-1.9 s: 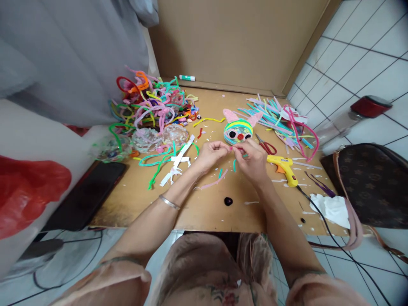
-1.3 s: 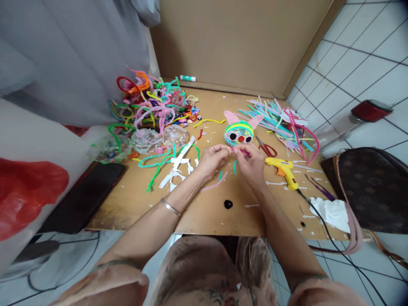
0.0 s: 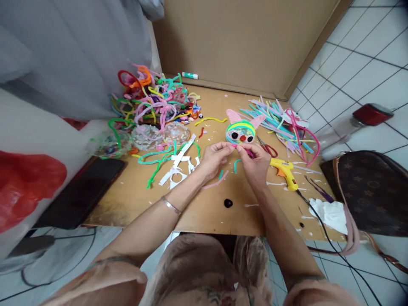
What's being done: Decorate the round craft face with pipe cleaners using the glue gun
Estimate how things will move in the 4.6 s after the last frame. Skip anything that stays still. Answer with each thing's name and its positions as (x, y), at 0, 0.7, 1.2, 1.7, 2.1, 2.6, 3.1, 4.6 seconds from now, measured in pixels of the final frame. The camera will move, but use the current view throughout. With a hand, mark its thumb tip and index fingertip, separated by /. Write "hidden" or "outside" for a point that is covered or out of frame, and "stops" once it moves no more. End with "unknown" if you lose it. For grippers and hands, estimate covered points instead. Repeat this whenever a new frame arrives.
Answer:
left hand: (239, 147)/(234, 150) (237, 144)/(229, 149) (241, 148)/(234, 152) (239, 148)/(232, 150) (237, 145)/(231, 149) (238, 151)/(232, 154) (230, 150)/(230, 151) (233, 149)/(224, 153)
right hand: (239, 147)/(236, 149) (241, 147)/(236, 150) (240, 147)/(236, 149) (240, 148)/(236, 151) (238, 148)/(234, 151) (240, 147)/(236, 150) (234, 151)/(230, 152) (230, 153)/(228, 153)

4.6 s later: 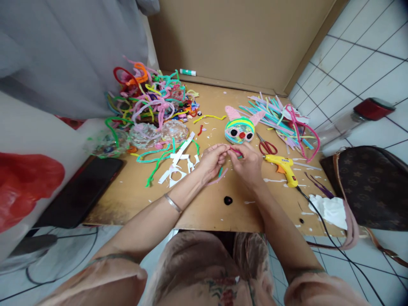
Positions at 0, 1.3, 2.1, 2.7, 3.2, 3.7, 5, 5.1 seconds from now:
short hot pink pipe cleaner: (233, 150) (241, 153) (239, 151) (238, 151) (235, 152) (238, 152) stops
left hand: (233, 146)/(224, 151) (235, 156)/(231, 158) (235, 149)/(229, 154) (237, 152)/(232, 154) (232, 145)/(224, 151) (232, 148)/(227, 154) stops

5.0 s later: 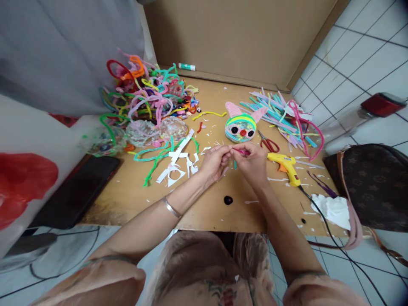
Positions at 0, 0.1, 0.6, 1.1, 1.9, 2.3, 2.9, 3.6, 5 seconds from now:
short hot pink pipe cleaner: (238, 150) (240, 150) (242, 153) (244, 152) (234, 149) (236, 150) (243, 149) (232, 145) (243, 151)
left hand: (233, 146)/(227, 153) (235, 146)/(229, 153) (240, 155)/(234, 155) (238, 155)/(233, 156) (233, 143)/(223, 149) (235, 144)/(227, 151) (239, 150)/(234, 152) (234, 143)/(224, 147) (241, 152)/(234, 154)

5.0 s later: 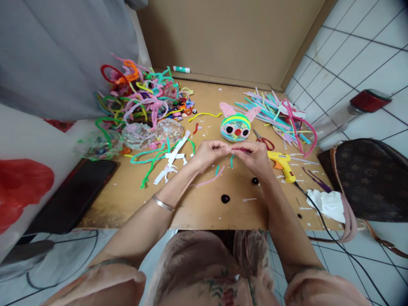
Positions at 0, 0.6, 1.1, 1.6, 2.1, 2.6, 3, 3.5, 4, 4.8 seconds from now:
short hot pink pipe cleaner: (238, 150) (227, 145) (231, 149) (237, 143) (233, 141) (225, 147) (230, 146) (233, 149) (227, 145) (235, 149)
left hand: (236, 150)/(230, 153) (230, 142)/(223, 147) (231, 143)/(221, 152) (233, 143)/(230, 146) (228, 143)/(222, 146) (226, 141)/(217, 148) (227, 139)/(219, 150) (231, 151)/(225, 154) (228, 144)/(222, 148) (235, 147)/(227, 153)
right hand: (231, 151)/(227, 152) (228, 147)/(225, 154) (229, 148)/(225, 149) (231, 144)/(228, 143) (228, 143)/(225, 143) (223, 148)/(220, 150) (225, 147)/(224, 148) (228, 152)/(225, 152) (229, 147)/(225, 152) (227, 151)/(229, 150)

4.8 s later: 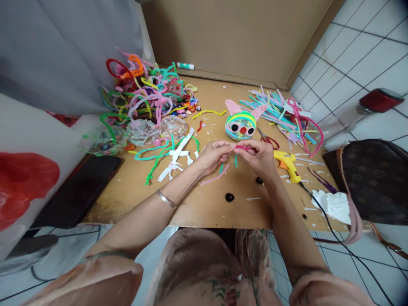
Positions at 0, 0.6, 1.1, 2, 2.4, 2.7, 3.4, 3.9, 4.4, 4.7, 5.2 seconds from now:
short hot pink pipe cleaner: (240, 147) (236, 145) (235, 146) (236, 144) (233, 146) (234, 147) (242, 149) (231, 145) (234, 150) (238, 146) (239, 145)
left hand: (241, 145)/(233, 151) (236, 145)/(231, 150) (234, 142)/(224, 149) (240, 143)/(233, 149) (234, 140)/(227, 146) (234, 139)/(223, 148) (240, 151)/(235, 155) (234, 142)/(225, 147) (232, 144)/(225, 149) (236, 140)/(228, 151) (237, 144)/(230, 148)
right hand: (233, 149)/(234, 149) (240, 145)/(238, 150) (229, 148)/(230, 147) (241, 145)/(239, 150) (231, 146)/(230, 147) (229, 146)/(229, 145) (233, 155)/(234, 152) (233, 147)/(230, 155) (228, 147)/(227, 148) (232, 147)/(230, 146) (235, 148)/(230, 142)

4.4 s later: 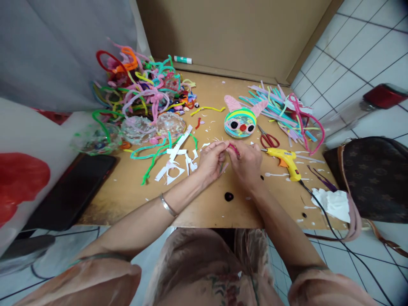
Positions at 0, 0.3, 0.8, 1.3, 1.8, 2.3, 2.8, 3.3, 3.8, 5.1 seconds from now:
short hot pink pipe cleaner: (233, 149) (237, 144) (239, 143) (232, 142) (230, 150) (238, 145) (240, 144) (232, 142) (231, 147) (241, 145)
left hand: (232, 142)/(224, 148) (236, 138)/(228, 150) (237, 142)/(230, 146) (235, 138)/(227, 144) (231, 141)/(220, 151) (237, 137)/(230, 150) (239, 145)/(231, 149) (235, 139)/(227, 143) (233, 139)/(224, 148) (241, 145)/(234, 150)
right hand: (227, 145)/(226, 146) (231, 145)/(230, 144) (235, 146)/(229, 140) (236, 144)/(229, 148) (227, 147)/(227, 155) (233, 145)/(232, 147) (235, 147)/(233, 144) (236, 143)/(234, 150) (229, 146)/(229, 152) (236, 147)/(238, 131)

